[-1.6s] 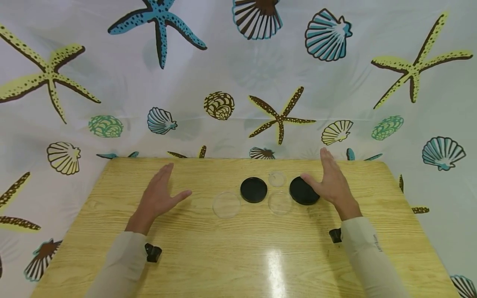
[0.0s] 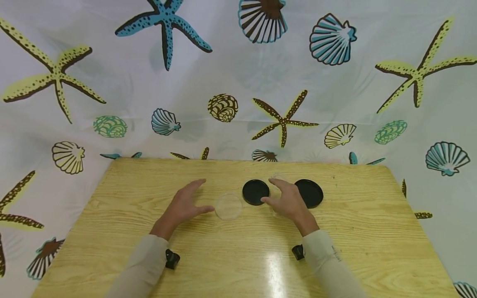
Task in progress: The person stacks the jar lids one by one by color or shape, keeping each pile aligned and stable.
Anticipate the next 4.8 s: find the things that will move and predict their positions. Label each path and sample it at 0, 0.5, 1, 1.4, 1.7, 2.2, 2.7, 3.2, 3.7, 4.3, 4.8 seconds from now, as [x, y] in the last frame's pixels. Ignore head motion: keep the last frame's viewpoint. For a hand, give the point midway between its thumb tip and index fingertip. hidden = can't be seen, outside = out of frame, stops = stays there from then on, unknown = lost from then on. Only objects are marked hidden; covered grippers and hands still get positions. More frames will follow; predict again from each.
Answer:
large clear plastic lid: [228, 206] [228, 206] [228, 206] [228, 206] [228, 206] [228, 206] [229, 206] [231, 205] [236, 213] [244, 223] [243, 230]
left hand: [201, 189] [205, 194] [207, 196] [210, 197] [211, 198] [212, 198] [212, 199] [213, 198] [218, 206] [224, 214] [224, 221]
right hand: [250, 185] [239, 193] [230, 199] [227, 201] [226, 201] [225, 201] [225, 199] [228, 199] [233, 204] [240, 213] [240, 220]

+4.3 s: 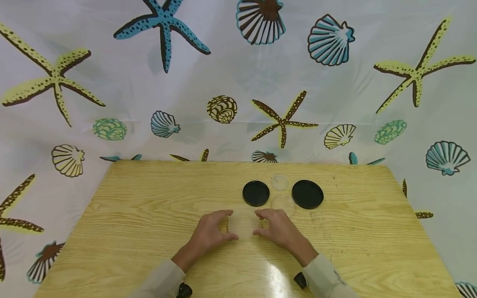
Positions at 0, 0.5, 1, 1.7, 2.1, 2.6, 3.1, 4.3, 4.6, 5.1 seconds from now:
large clear plastic lid: [244, 224] [244, 231] stops
left hand: [224, 216] [224, 223] [225, 224] [226, 219] [229, 212] [237, 205] [250, 198] [260, 198] stops
right hand: [240, 214] [240, 221] [239, 224] [244, 219] [253, 213] [265, 205] [274, 197] stops

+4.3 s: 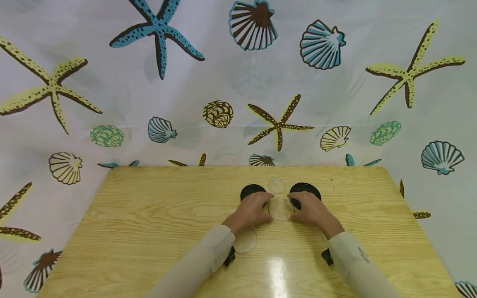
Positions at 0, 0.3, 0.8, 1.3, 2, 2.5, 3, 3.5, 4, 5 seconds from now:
medium clear plastic lid: [281, 209] [280, 208] [280, 209] [280, 209] [277, 207] [266, 210] [254, 217] [246, 225] [243, 230] [241, 235]
left hand: [258, 201] [259, 201] [259, 202] [259, 201] [255, 200] [246, 203] [235, 210] [227, 217] [224, 222] [223, 226]
right hand: [271, 201] [271, 201] [270, 201] [269, 201] [267, 200] [258, 202] [247, 209] [240, 215] [237, 219] [235, 225]

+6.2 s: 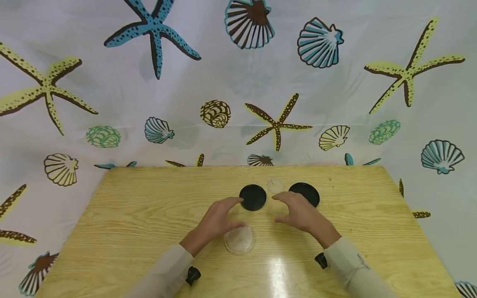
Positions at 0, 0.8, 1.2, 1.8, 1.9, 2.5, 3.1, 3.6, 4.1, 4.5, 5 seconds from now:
small clear plastic lid: [276, 185] [276, 185] [276, 185] [276, 184] [276, 184] [277, 185] [277, 185] [275, 184] [273, 187] [271, 188] [263, 196]
left hand: [232, 205] [249, 187] [255, 181] [257, 179] [257, 180] [259, 182] [259, 181] [258, 180] [255, 182] [252, 184] [245, 191]
right hand: [258, 202] [268, 185] [269, 179] [265, 179] [265, 179] [263, 181] [263, 181] [262, 179] [260, 181] [257, 183] [251, 190]

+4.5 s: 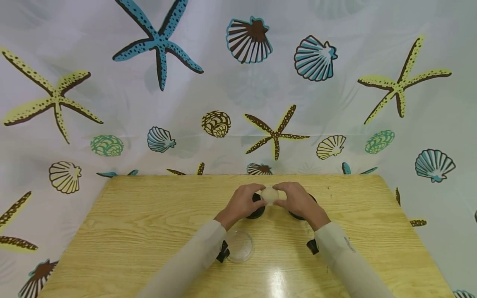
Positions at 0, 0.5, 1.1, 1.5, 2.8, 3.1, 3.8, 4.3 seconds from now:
small clear plastic lid: [270, 195] [262, 203] [252, 211] [247, 220] [238, 241] [238, 243] stops
left hand: [252, 191] [245, 198] [236, 204] [230, 213] [222, 232] [223, 235] [222, 230] [229, 221]
right hand: [257, 190] [251, 197] [242, 206] [236, 214] [229, 232] [229, 234] [236, 228] [249, 223]

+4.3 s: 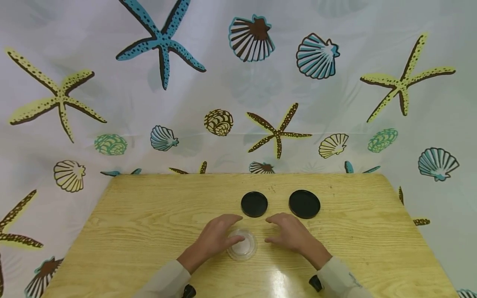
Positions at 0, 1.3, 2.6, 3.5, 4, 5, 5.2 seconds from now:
left hand: [231, 219] [266, 201] [276, 197] [278, 198] [280, 196] [276, 201] [275, 201]
right hand: [251, 221] [293, 198] [296, 197] [294, 198] [297, 198] [295, 201] [294, 202]

